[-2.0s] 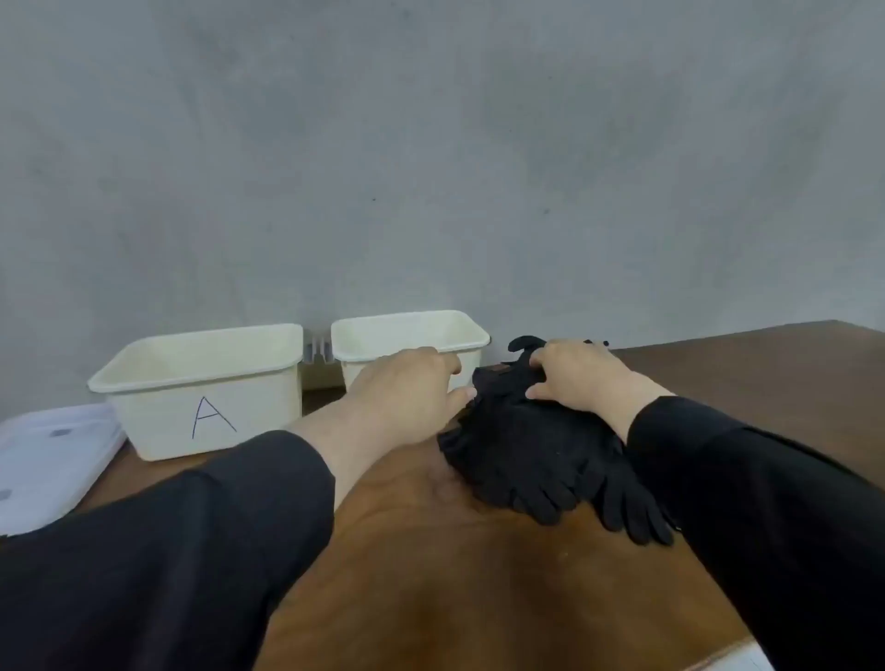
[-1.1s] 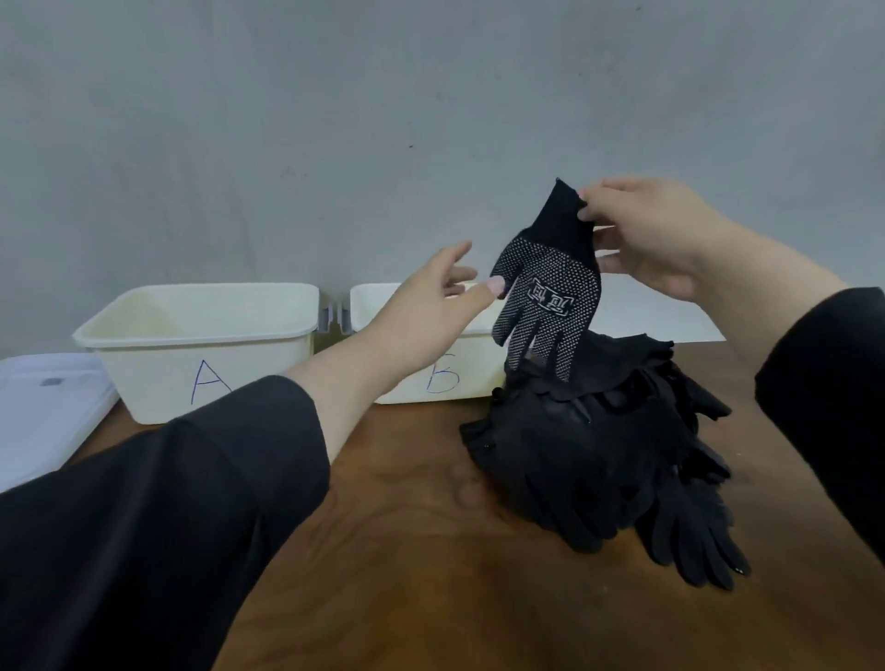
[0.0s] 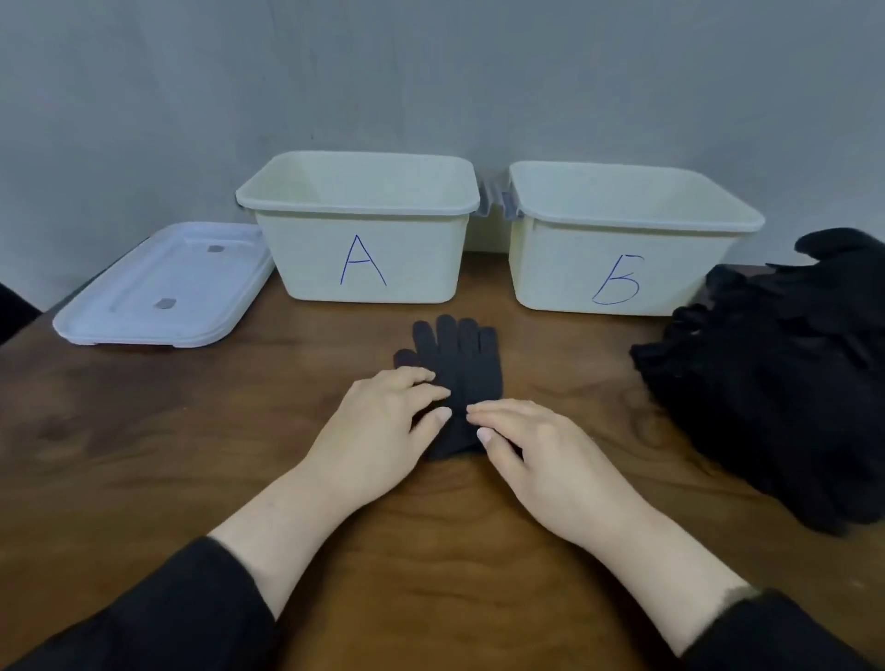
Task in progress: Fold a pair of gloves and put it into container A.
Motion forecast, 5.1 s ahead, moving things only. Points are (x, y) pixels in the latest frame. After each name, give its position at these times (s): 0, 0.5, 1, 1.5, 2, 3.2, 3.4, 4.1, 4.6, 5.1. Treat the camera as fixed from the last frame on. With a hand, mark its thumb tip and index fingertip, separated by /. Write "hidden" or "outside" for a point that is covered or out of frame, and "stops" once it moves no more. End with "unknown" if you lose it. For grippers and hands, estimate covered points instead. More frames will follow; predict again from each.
black dotted knit glove: (456, 376) (395, 383) stops
black dotted knit glove: hidden hidden hidden outside (520, 407) (492, 236) (440, 270) (459, 375) stops
left hand: (445, 406)/(450, 383) (574, 415)/(581, 394) (588, 408)/(595, 383) (583, 380)/(590, 340) (472, 355)/(445, 297) (356, 337)/(381, 323) (355, 339)/(382, 323) (407, 338)/(405, 328) (407, 332)/(404, 336) (403, 342)/(397, 330)
right hand: (481, 429)/(461, 406) (784, 263)/(771, 246) (856, 325)/(840, 295) outside (570, 333)/(569, 337) (516, 142)/(512, 160) (485, 272)/(471, 272) (466, 436)/(456, 426) (471, 424)/(464, 418) (480, 423)/(471, 407)

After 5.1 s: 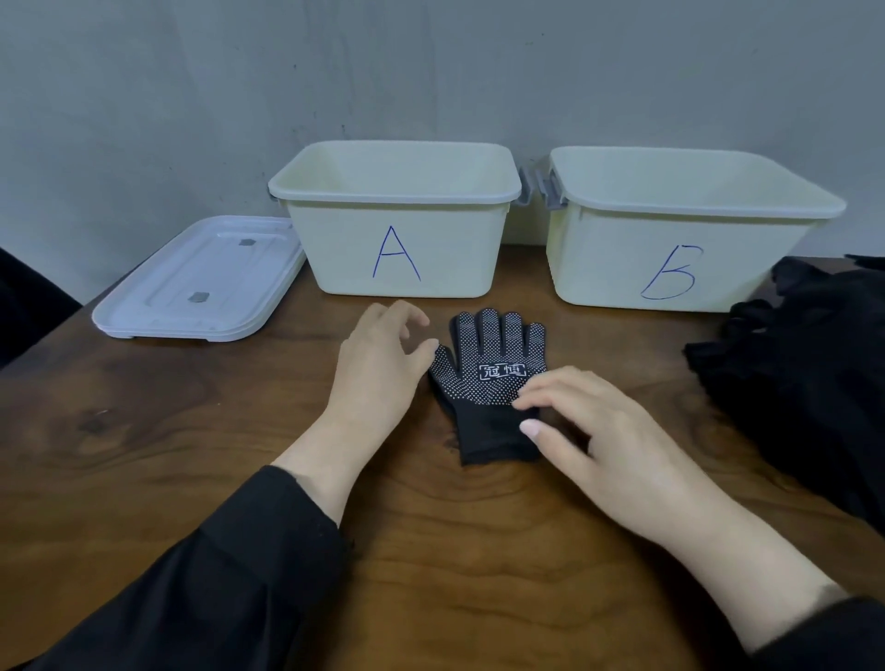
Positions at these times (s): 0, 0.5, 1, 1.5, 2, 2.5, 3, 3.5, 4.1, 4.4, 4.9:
black dotted knit glove: (445, 394) (494, 427) (493, 406) (494, 398) (494, 388) (500, 388) (500, 370) (505, 370) (487, 356) (450, 338) (409, 333)
black dotted knit glove: (495, 383) (498, 381) (494, 374) (492, 362) (494, 355) (500, 364) (500, 368) (503, 369) (485, 355) (446, 337) (405, 333)
left hand: (437, 340)/(431, 328) (497, 448)/(503, 409) (480, 411)/(483, 419) (462, 400)/(483, 381) (482, 413)/(489, 376) (475, 400)/(491, 391) (463, 358)/(462, 327) (478, 383)/(496, 357) (400, 322)/(411, 315) (425, 318)/(448, 324) (398, 298)/(423, 294)
right hand: (524, 430)/(513, 412) (517, 440)/(513, 435) (513, 429)/(506, 397) (524, 405)/(516, 382) (520, 430)/(511, 385) (527, 404)/(515, 405) (528, 352)/(522, 342) (499, 342)/(497, 328) (501, 343)/(494, 338) (467, 323)/(465, 314) (435, 308)/(413, 326)

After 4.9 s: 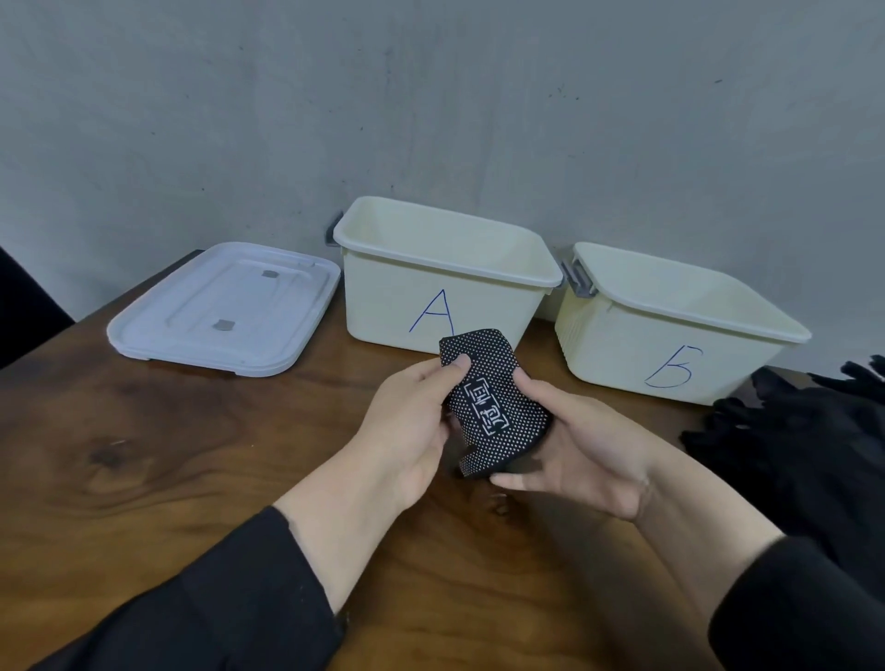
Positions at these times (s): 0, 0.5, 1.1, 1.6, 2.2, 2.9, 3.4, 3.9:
black dotted knit glove: (491, 401) (487, 378) (489, 396) (486, 384) (492, 350) (429, 183) (364, 243) hidden
black dotted knit glove: (491, 401) (487, 378) (489, 396) (486, 384) (492, 350) (429, 183) (364, 243) hidden
left hand: (466, 362)/(484, 360) (458, 338)/(478, 337) (455, 342)/(475, 350) (445, 343)/(465, 351) (394, 315)/(415, 339) (340, 214)/(350, 204) (339, 221)/(346, 203) (395, 207)/(409, 209)
right hand: (508, 379)/(472, 390) (532, 355)/(459, 376) (500, 385)/(470, 355) (493, 371)/(468, 339) (504, 344)/(478, 319) (446, 192)/(440, 183) (398, 244)/(410, 266) (483, 168)/(472, 175)

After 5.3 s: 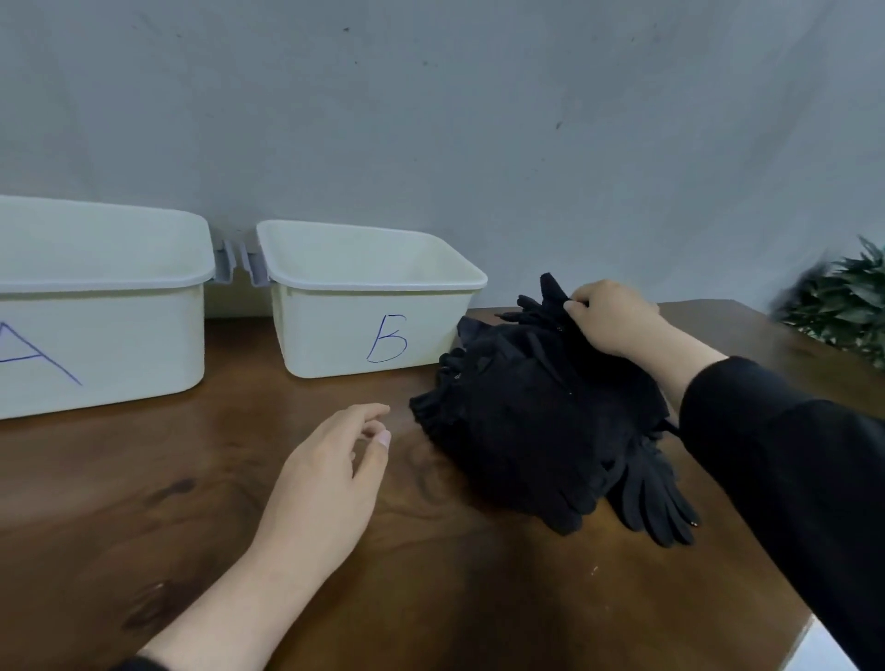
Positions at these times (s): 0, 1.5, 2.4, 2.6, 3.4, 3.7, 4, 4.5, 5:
black fingerless glove: (556, 304) (239, 515) (303, 507) (303, 507) (303, 507) (229, 484) (8, 504) stops
black dotted knit glove: hidden hidden hidden (620, 371) (672, 286) (551, 336) (336, 405) (247, 550) (247, 550)
left hand: (382, 430)/(394, 405) (218, 473)/(240, 470) (404, 524)/(412, 520) (435, 504)/(442, 492) (375, 491)/(375, 467) (298, 510)/(298, 458) (126, 527)/(115, 486) (157, 533)/(178, 500) (303, 559)/(314, 552)
right hand: (572, 299)/(577, 319) (288, 517)/(280, 483) (523, 423)/(509, 393) (641, 389)/(648, 346) (726, 211)/(710, 210) (588, 237)/(578, 218) (390, 341)/(359, 331) (334, 565)/(317, 540) (374, 514)/(357, 498)

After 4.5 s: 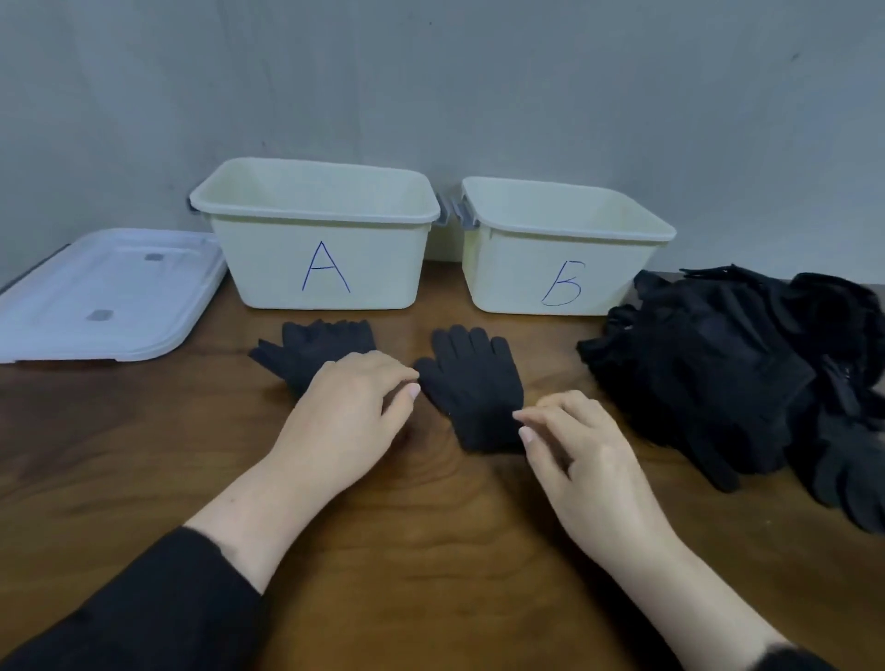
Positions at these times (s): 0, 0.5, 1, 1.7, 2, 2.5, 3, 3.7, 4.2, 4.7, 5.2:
black dotted knit glove: hidden hidden (667, 357) (584, 339) (503, 276) (472, 375) (475, 342) (473, 368) (483, 371) (483, 379) (483, 382)
left hand: (412, 382)/(418, 369) (500, 428)/(503, 431) (504, 408)/(508, 392) (412, 346)/(429, 329) (395, 345)/(415, 325) (437, 384)/(444, 373) (417, 356)/(426, 348) (406, 349)/(419, 342) (434, 381)/(445, 345) (416, 385)/(441, 354) (411, 378)/(436, 357)
right hand: (526, 435)/(510, 418) (557, 409)/(542, 397) (665, 336)/(641, 311) (598, 261)/(593, 274) (533, 220)/(523, 228) (495, 431)/(483, 413) (514, 336)/(503, 340) (493, 416)/(483, 405) (484, 419)/(475, 413) (493, 428)/(479, 410) (515, 425)/(501, 422)

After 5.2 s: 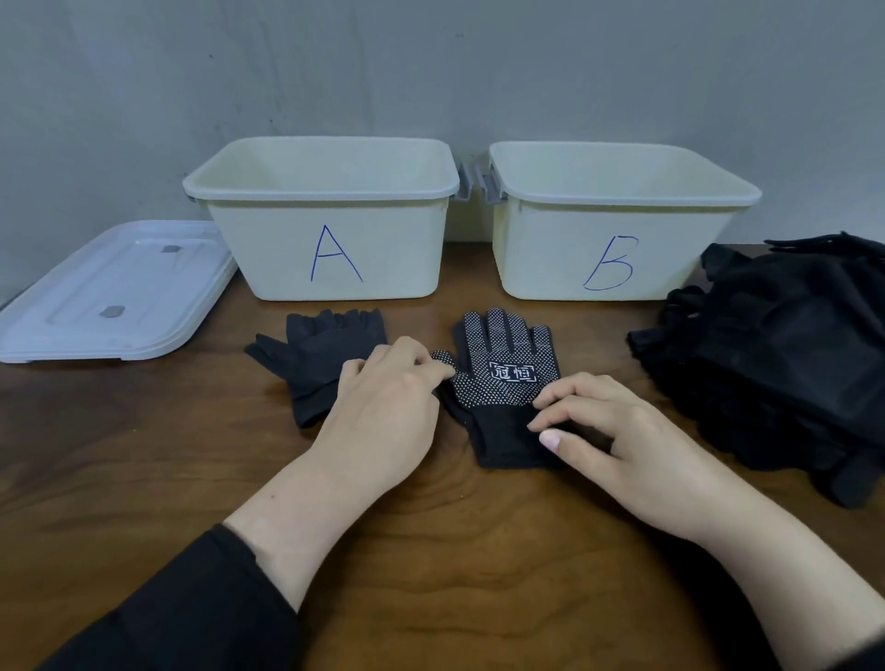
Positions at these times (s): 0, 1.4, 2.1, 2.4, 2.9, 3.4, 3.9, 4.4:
black dotted knit glove: (459, 412) (506, 403) (509, 394) (515, 405) (519, 383) (521, 392) (478, 364) (465, 355)
black dotted knit glove: (507, 386) (506, 370) (510, 364) (517, 394) (522, 381) (521, 389) (473, 362) (459, 354)
left hand: (423, 380)/(454, 356) (482, 408)/(495, 363) (489, 408)/(495, 375) (497, 409)/(505, 371) (500, 392)/(507, 370) (490, 380)/(507, 362) (450, 326)/(464, 320) (444, 308)/(450, 293)
right hand: (543, 443)/(527, 436) (519, 406)/(526, 384) (537, 400)/(519, 381) (548, 403)/(537, 395) (525, 360)/(525, 359) (505, 378)/(496, 370) (481, 351)/(475, 337) (476, 346)/(454, 329)

